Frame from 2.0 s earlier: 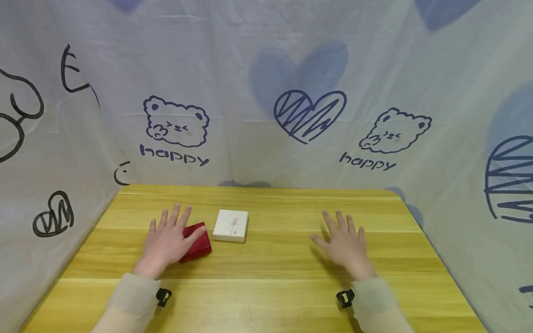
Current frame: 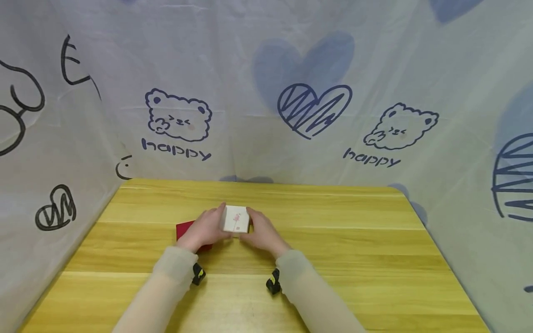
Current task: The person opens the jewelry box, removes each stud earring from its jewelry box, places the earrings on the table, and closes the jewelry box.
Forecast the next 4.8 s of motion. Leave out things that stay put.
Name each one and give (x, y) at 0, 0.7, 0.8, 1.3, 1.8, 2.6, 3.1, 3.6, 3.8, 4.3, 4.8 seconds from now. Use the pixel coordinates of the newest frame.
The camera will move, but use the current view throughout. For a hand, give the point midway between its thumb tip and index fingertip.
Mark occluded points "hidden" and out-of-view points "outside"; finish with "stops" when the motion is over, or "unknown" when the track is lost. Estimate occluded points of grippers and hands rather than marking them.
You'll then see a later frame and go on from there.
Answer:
white box lid with pink flower print: (236, 219) (243, 217) (245, 217) (258, 228) (272, 245) (278, 261) stops
white box base with black insert: (236, 233) (242, 232) (245, 232) (258, 245) (272, 262) (278, 281) stops
left hand: (229, 215) (237, 217) (239, 218) (250, 229) (261, 244) (267, 259) (265, 258) stops
right hand: (242, 218) (249, 217) (251, 217) (266, 228) (280, 243) (286, 259) (285, 258) (282, 254) (282, 256) stops

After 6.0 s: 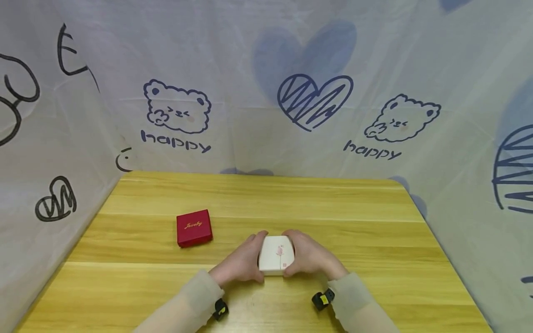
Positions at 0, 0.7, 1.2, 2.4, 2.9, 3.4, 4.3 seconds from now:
white box lid with pink flower print: (277, 253) (276, 253) (276, 253) (293, 245) (313, 232) (321, 218) (325, 207)
white box base with black insert: (276, 274) (275, 273) (275, 273) (273, 259) (277, 256) stops
right hand: (280, 251) (280, 249) (280, 249) (296, 243) (313, 231) (323, 218) (326, 208)

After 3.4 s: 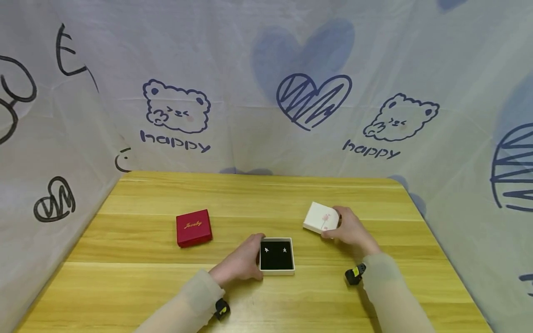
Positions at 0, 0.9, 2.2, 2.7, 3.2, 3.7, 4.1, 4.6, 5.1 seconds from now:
white box lid with pink flower print: (321, 217) (324, 206) stops
right hand: (323, 217) (325, 207) (315, 211) (290, 231) (283, 244) (283, 247) stops

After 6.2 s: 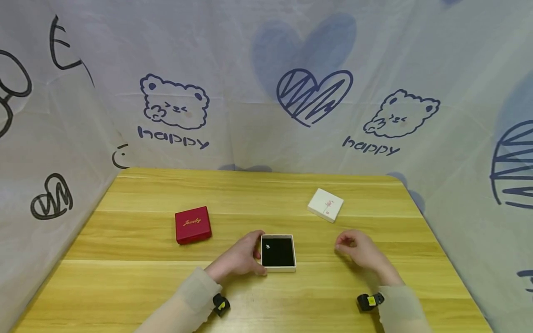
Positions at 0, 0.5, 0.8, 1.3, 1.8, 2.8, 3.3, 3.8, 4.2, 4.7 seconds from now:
small silver stud earring: (336, 248) (365, 246) (368, 245) hidden hidden hidden hidden hidden hidden hidden
right hand: (331, 242) (358, 242) (362, 241) unknown

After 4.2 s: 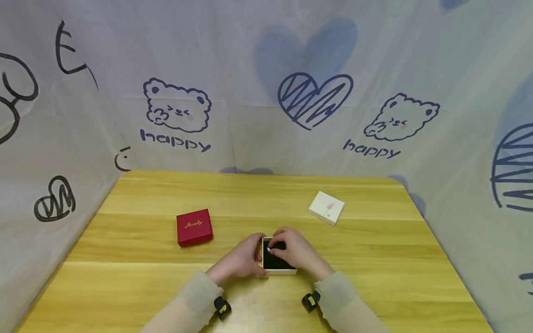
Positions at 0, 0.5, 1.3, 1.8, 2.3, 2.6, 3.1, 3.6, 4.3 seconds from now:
small silver stud earring: (269, 250) (269, 249) (270, 251) (273, 252) (294, 246) (315, 246) (345, 245) (366, 249) (367, 250)
right hand: (268, 245) (267, 245) (269, 247) (273, 247) (292, 242) (311, 241) (341, 240) (360, 244) (362, 245)

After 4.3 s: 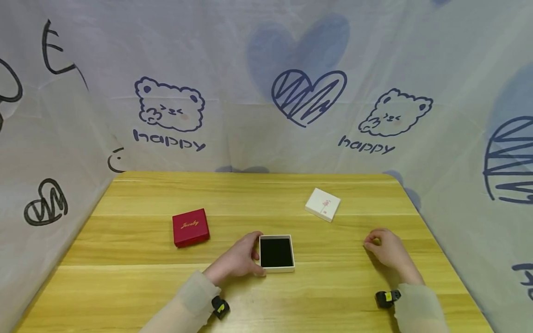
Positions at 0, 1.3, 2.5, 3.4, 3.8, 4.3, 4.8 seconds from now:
white box lid with pink flower print: (323, 203) (323, 203) (322, 204) (321, 206) (318, 209) (306, 216) (291, 231)
white box base with black insert: (277, 253) (277, 252) (276, 252) (279, 258) (280, 259) (283, 267) (283, 267)
left hand: (263, 249) (263, 249) (263, 248) (264, 247) (264, 247) (263, 240) (266, 235)
right hand: (358, 240) (347, 224) (328, 205) (325, 206) (322, 209) (312, 216) (298, 230)

